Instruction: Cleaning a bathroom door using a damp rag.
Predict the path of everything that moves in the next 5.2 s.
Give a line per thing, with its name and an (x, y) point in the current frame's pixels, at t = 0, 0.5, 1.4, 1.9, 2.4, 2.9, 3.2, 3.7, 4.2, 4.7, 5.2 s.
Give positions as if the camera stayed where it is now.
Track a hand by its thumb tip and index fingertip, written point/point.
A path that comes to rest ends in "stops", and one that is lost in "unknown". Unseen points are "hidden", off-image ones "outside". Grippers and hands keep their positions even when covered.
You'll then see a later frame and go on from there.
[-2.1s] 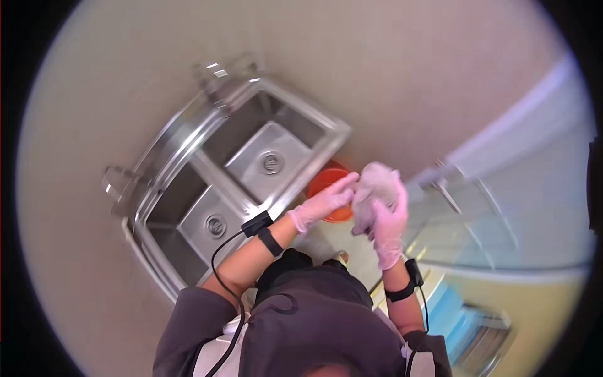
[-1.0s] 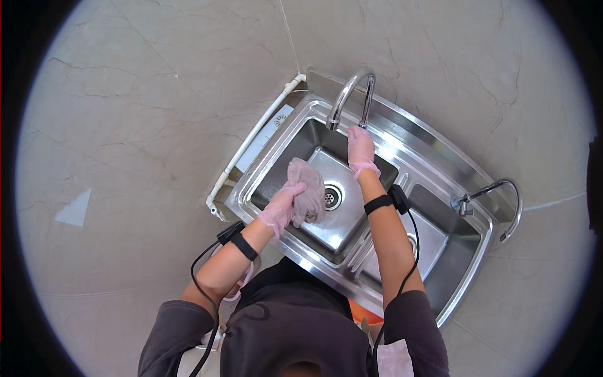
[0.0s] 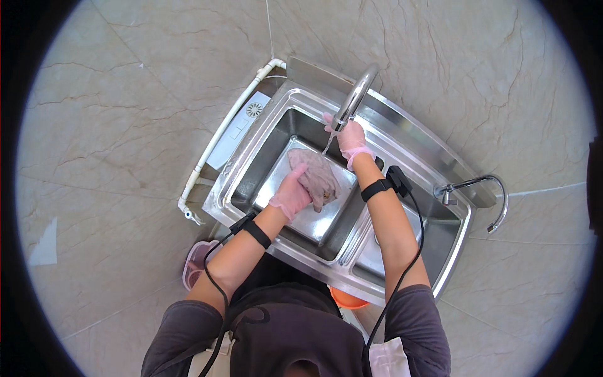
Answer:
grey cleaning rag: (309, 185) (316, 185) (305, 178) (302, 177) (308, 177) (318, 192) (311, 175) (309, 178) (321, 190) (316, 193) (314, 176)
right hand: (324, 121)/(331, 127) (337, 172)/(337, 166) (307, 183)/(312, 181) (289, 192)/(294, 190) (319, 179)/(319, 169) (324, 171)/(325, 172) (323, 174)/(328, 155) (298, 186)/(309, 190) (312, 166)/(315, 173) (323, 192)/(326, 186) (299, 181)/(304, 181)

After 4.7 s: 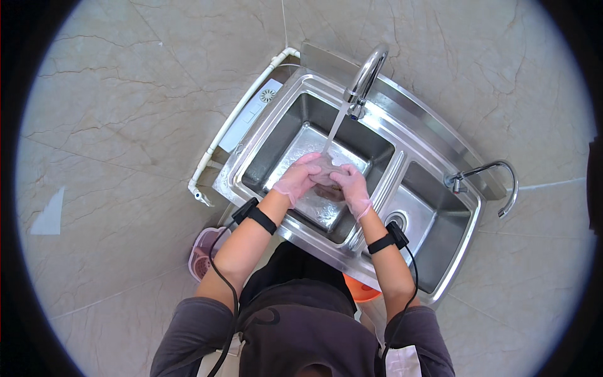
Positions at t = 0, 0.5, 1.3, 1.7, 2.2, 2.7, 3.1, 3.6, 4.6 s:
grey cleaning rag: (326, 175) (324, 158) (328, 158) (299, 157) (327, 166) (320, 167) (330, 165) (325, 164) (317, 169)
left hand: (318, 166)/(322, 154) (319, 147)/(333, 155) (318, 158)/(315, 147) (297, 155)/(311, 155) (314, 150)/(329, 151) (311, 154)/(331, 162) (326, 149)/(338, 150) (316, 162)/(317, 155) (313, 149)/(326, 153)
right hand: (332, 175)/(336, 170) (309, 161)/(314, 161) (336, 152)/(333, 147) (291, 165)/(293, 163) (330, 148)/(331, 149) (316, 161)/(323, 162) (334, 143)/(335, 151) (332, 138)/(333, 149) (322, 148)/(323, 157)

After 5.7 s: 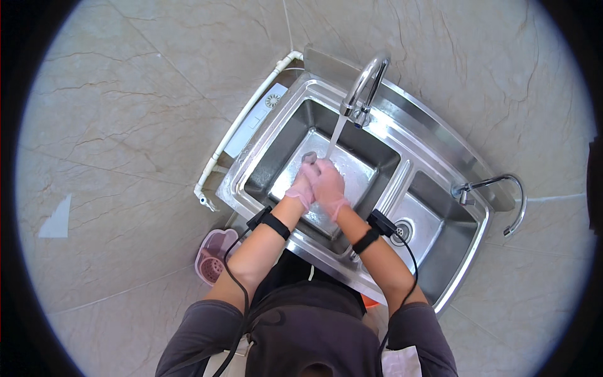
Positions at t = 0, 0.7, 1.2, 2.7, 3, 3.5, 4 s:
grey cleaning rag: (311, 161) (327, 178) (321, 171) (327, 166) (311, 169) (323, 173) (325, 172)
left hand: (315, 156)/(330, 162) (329, 171)/(337, 178) (298, 153)/(312, 155) (333, 166)/(343, 166) (321, 169)/(328, 163) (322, 182)/(321, 170) (308, 155)/(317, 153)
right hand: (313, 164)/(320, 168) (333, 152)/(333, 151) (336, 171)/(337, 173) (310, 175)/(319, 166) (310, 173)/(316, 169) (319, 179)/(320, 174) (337, 166)/(338, 164)

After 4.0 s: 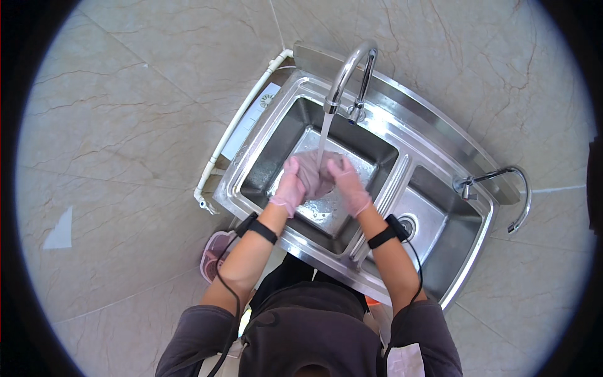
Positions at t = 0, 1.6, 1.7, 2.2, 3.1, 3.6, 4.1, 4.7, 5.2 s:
grey cleaning rag: (315, 172) (318, 192) (315, 193) (318, 193) (323, 190) (317, 190) (303, 171) (327, 186) (325, 177)
left hand: (295, 156)/(306, 153) (323, 159)/(340, 167) (311, 160)/(327, 165) (316, 161)/(331, 167) (316, 167)/(328, 172) (315, 164)/(328, 173) (284, 152)/(304, 152) (322, 165)/(332, 167) (322, 172)/(326, 174)
right hand: (326, 164)/(328, 162) (323, 160)/(325, 166) (313, 167)/(315, 173) (318, 162)/(321, 170) (316, 161)/(321, 163) (321, 154)/(322, 159) (318, 172)/(319, 178) (323, 160)/(326, 168) (334, 166)/(324, 175)

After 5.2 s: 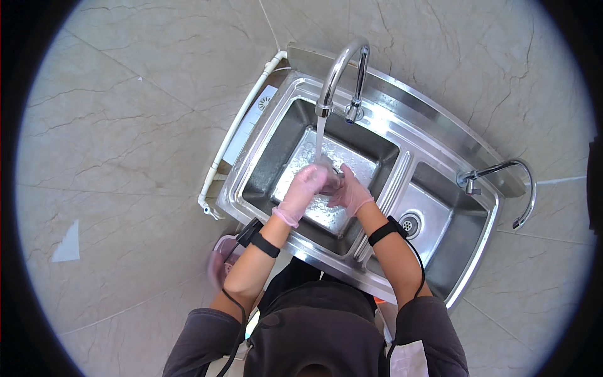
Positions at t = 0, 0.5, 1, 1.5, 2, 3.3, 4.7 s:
grey cleaning rag: (327, 178) (327, 179) (310, 173) (325, 177) (334, 180) (313, 167) (320, 179)
left hand: (323, 174)/(327, 175) (308, 175)/(322, 174) (311, 167)/(324, 165) (311, 179)/(309, 174) (320, 163)/(338, 162) (284, 146)/(289, 137) (306, 172)/(313, 170)
right hand: (336, 165)/(326, 175) (330, 167)/(322, 163) (316, 167)/(323, 172) (332, 158)/(333, 159) (322, 171)/(333, 169) (337, 181)/(339, 174) (320, 176)/(323, 179)

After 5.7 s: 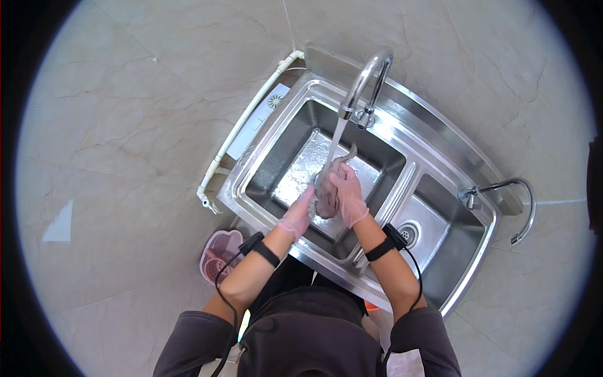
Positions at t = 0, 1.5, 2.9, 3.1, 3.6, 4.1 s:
grey cleaning rag: (328, 186) (351, 187) (335, 170) (336, 186) (333, 182) (325, 178)
left hand: (312, 184)/(320, 188) (331, 179)/(332, 177) (331, 167)/(339, 167) (337, 170)/(345, 171) (315, 172)/(324, 177) (320, 168)/(332, 165)
right hand: (332, 175)/(337, 166) (354, 172)/(352, 172) (333, 170)/(339, 178) (345, 164)/(347, 165) (336, 164)/(341, 156) (327, 171)/(332, 173)

